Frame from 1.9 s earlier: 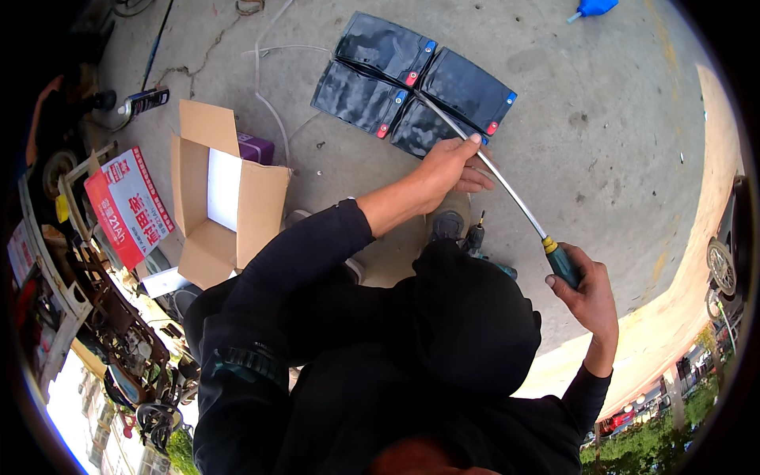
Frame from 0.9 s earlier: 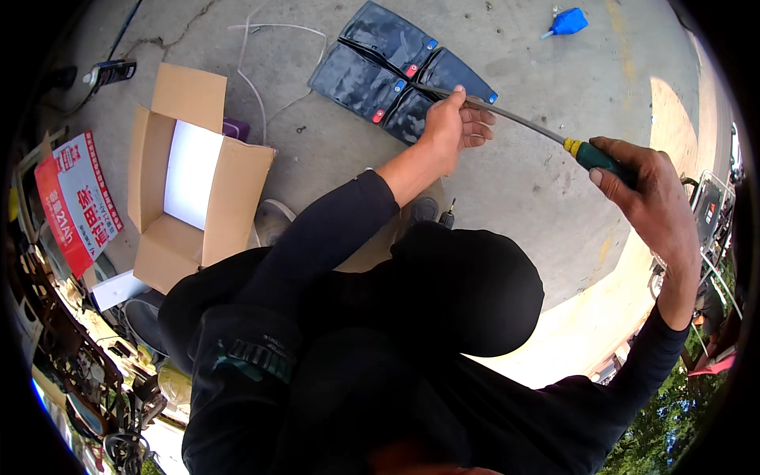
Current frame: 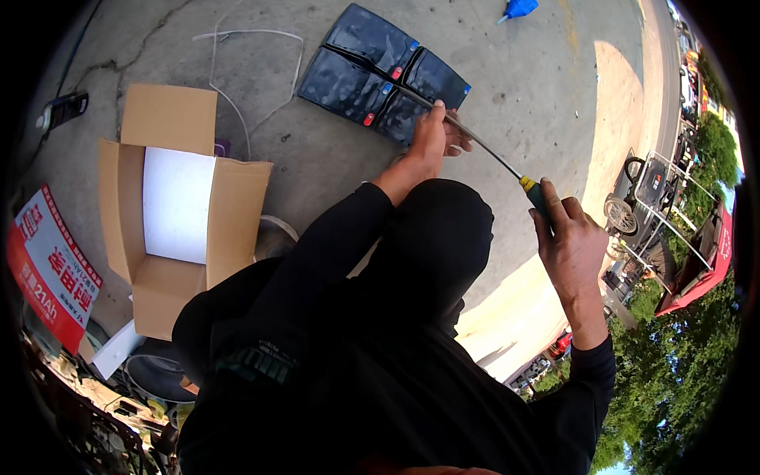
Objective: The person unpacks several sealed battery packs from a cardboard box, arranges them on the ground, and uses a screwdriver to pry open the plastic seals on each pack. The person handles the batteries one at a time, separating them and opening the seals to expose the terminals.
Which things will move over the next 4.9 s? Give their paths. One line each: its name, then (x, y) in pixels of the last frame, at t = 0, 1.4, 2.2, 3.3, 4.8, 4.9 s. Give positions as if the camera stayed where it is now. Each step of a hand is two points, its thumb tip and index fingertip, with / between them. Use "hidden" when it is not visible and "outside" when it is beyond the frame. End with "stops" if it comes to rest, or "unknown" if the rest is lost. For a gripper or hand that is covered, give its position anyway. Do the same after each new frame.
long screwdriver with green and yellow handle: (499, 159) (485, 158) (553, 140) (521, 74) (519, 81) (522, 88)
left hand: (438, 101)/(459, 119) (510, 192)/(504, 182) (580, 157)/(581, 155) (356, 33)/(316, 17) (366, 48)/(335, 24) (363, 46)/(333, 23)
right hand: (537, 212)/(545, 182) (525, 217)/(527, 187) (607, 215)/(607, 176) outside/(552, 14) (594, 83)/(588, 122) (582, 75)/(576, 119)

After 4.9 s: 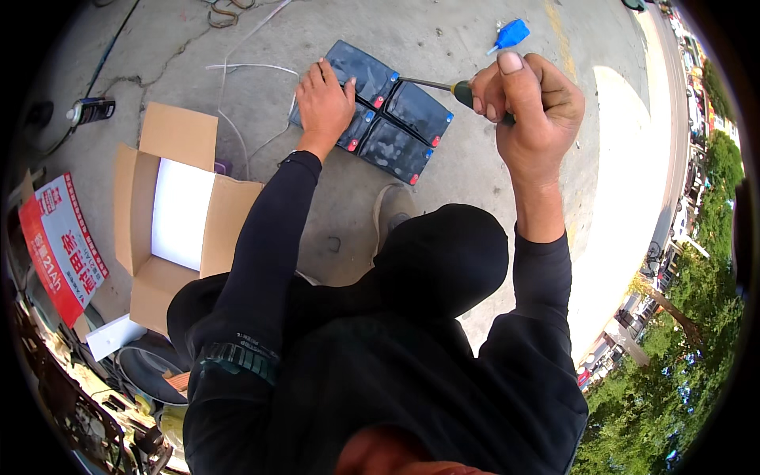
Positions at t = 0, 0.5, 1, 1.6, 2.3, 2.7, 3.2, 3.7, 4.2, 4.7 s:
long screwdriver with green and yellow handle: (442, 87) (420, 65) (411, 71) (391, 40) (440, 72) (377, 34) (536, 161) (540, 176) (473, 196) (482, 188)
black battery pack: (395, 151) (395, 151) (395, 151) (395, 151) (395, 151) (395, 148) (431, 161) (457, 161) (456, 162) (433, 157)
left hand: (350, 79)/(322, 58) (351, 83)/(322, 61) (352, 77)/(325, 54) (354, 77)/(332, 55) (312, 89)/(296, 82) (315, 91)/(302, 81) (317, 82)/(305, 70) (387, 175)/(399, 122) (391, 177)/(402, 131) (375, 169)/(397, 123)
right hand: (498, 59)/(509, 109) outside/(445, 24) outside/(418, 31) outside outside/(461, 19) outside (653, 179)/(629, 204) (596, 193)/(607, 190) (500, 242)/(485, 241) (465, 222)/(457, 230)

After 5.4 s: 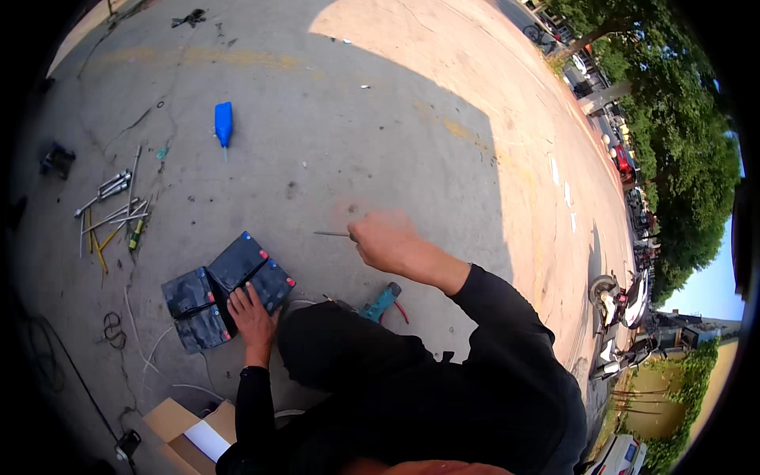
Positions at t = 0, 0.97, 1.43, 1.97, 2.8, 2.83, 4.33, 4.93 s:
long screwdriver with green and yellow handle: (344, 234) (283, 258) (282, 264) (310, 239) (322, 223) stops
black battery pack: (188, 292) (188, 292) (193, 296) (193, 292) (192, 296) (189, 301) (137, 315) (137, 315)
black battery pack: (202, 330) (202, 330) (207, 333) (210, 329) (198, 334) (195, 340) (159, 342) (159, 342)
left hand: (274, 306)/(245, 282) (212, 354)/(194, 339) (216, 343)/(194, 326) (225, 343)/(210, 309) (228, 325)/(228, 309) (223, 330)/(223, 315) (234, 344)/(226, 342) (274, 339)/(268, 334)
right hand: (368, 242)/(366, 240) (310, 259)/(308, 250) (311, 267)/(302, 255) (326, 243)/(331, 235) (333, 214)/(339, 196) (334, 216)/(340, 198) (323, 204)/(326, 183) (340, 202)/(341, 188)

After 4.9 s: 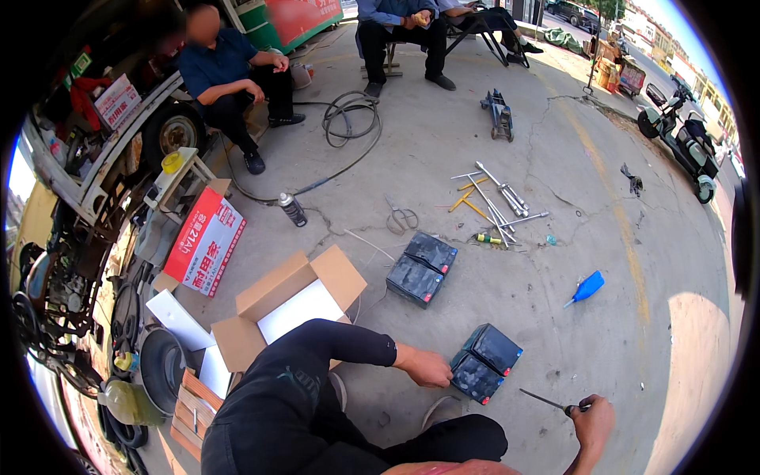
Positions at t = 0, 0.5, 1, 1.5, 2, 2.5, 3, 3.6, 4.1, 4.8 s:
long screwdriver with green and yellow handle: (555, 404) (559, 404) (557, 406) (556, 394) (566, 400) (568, 402) (543, 312) (516, 274) (511, 277) (542, 282)
black battery pack: (496, 348) (500, 346) (488, 301) (472, 266) (481, 272) stops
black battery pack: (476, 378) (474, 375) (472, 333) (468, 299) (463, 300) (473, 302) stops
left hand: (434, 390)/(437, 384) (482, 396)/(501, 390) (483, 360)/(496, 349) (486, 319)/(497, 304) (475, 326)/(479, 312) (443, 318)/(467, 309) (467, 342)/(485, 321) (477, 347)/(490, 323) (474, 346)/(488, 323) (470, 342)/(488, 319)
right hand: (575, 413)/(585, 408) (579, 419)/(587, 416) (573, 415)/(584, 414) (585, 408)/(592, 402) (587, 415)/(594, 409) (593, 422)/(598, 406) (580, 338)/(583, 317) (559, 267)/(549, 251) (548, 274)/(552, 260) (582, 293)/(581, 275)

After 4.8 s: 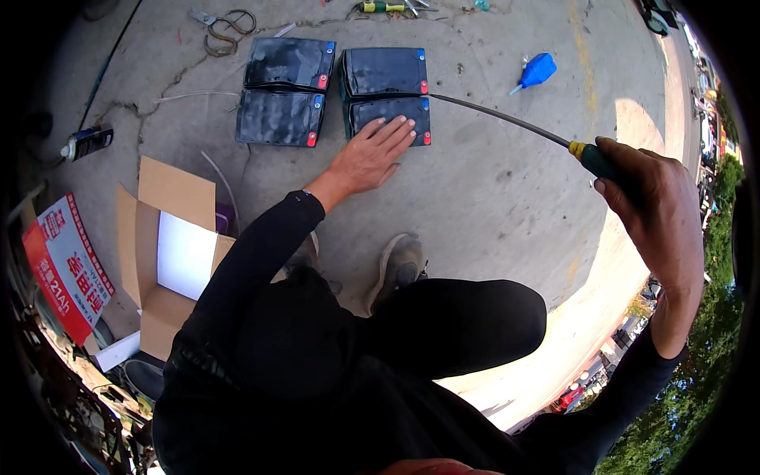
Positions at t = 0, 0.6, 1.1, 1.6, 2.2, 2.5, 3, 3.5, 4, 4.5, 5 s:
long screwdriver with green and yellow handle: (532, 126) (526, 115) (508, 126) (512, 135) (516, 122) (464, 184) (514, 204) (472, 232) (432, 256) (394, 254) (375, 280)
black battery pack: (386, 71) (386, 71) (386, 71) (386, 71) (386, 71) (396, 60) (388, 56) stops
black battery pack: (389, 121) (389, 121) (389, 121) (389, 121) (389, 121) (389, 121) (391, 117) (418, 124) (425, 109) stops
left hand: (396, 168)/(414, 133) (395, 169)/(412, 133) (392, 163)/(410, 133) (408, 114)/(399, 68) (407, 114)/(396, 64) unknown
right hand: (607, 185)/(609, 150) (609, 155)/(602, 115) (577, 172)/(577, 149) (566, 172)/(561, 157) (559, 162)/(556, 134) (484, 248)/(493, 215) (527, 265)/(533, 232) (476, 300)/(471, 298) (457, 283)/(453, 266) (420, 273)/(413, 252) (378, 320)/(356, 296)

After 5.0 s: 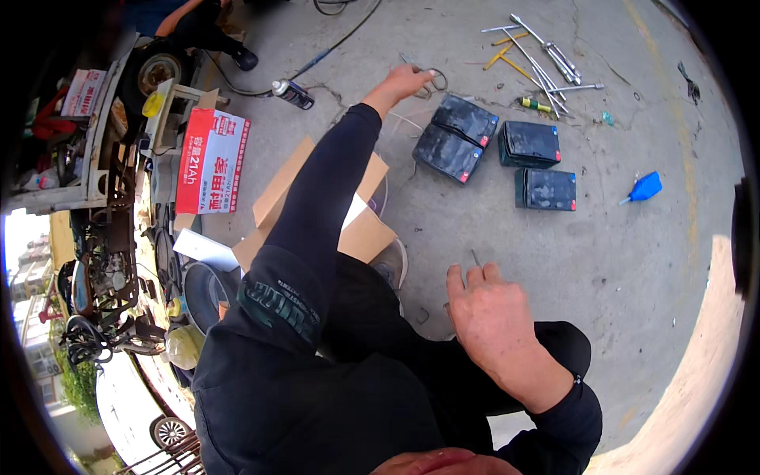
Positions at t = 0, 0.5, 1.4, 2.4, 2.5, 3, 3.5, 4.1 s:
long screwdriver with green and yellow handle: (479, 264) (481, 263) (486, 261) (498, 279) (499, 275) (554, 236) (566, 149) (551, 132)
black battery pack: (446, 152) (452, 154) (475, 168) (474, 171) (470, 164) stops
left hand: (436, 77)/(418, 74) (454, 131)/(428, 113) (469, 147)/(437, 149) (456, 142)/(440, 137) (449, 134)/(438, 124) (474, 112)/(460, 111) (472, 114)/(468, 116) (474, 114)/(469, 118)
right hand: (464, 300)/(459, 270) (460, 280)/(467, 257) (489, 268)/(512, 246) (492, 288)/(511, 268) (498, 290)/(513, 269) (599, 290)/(608, 259) (617, 160)/(629, 155) (592, 115)/(615, 121)

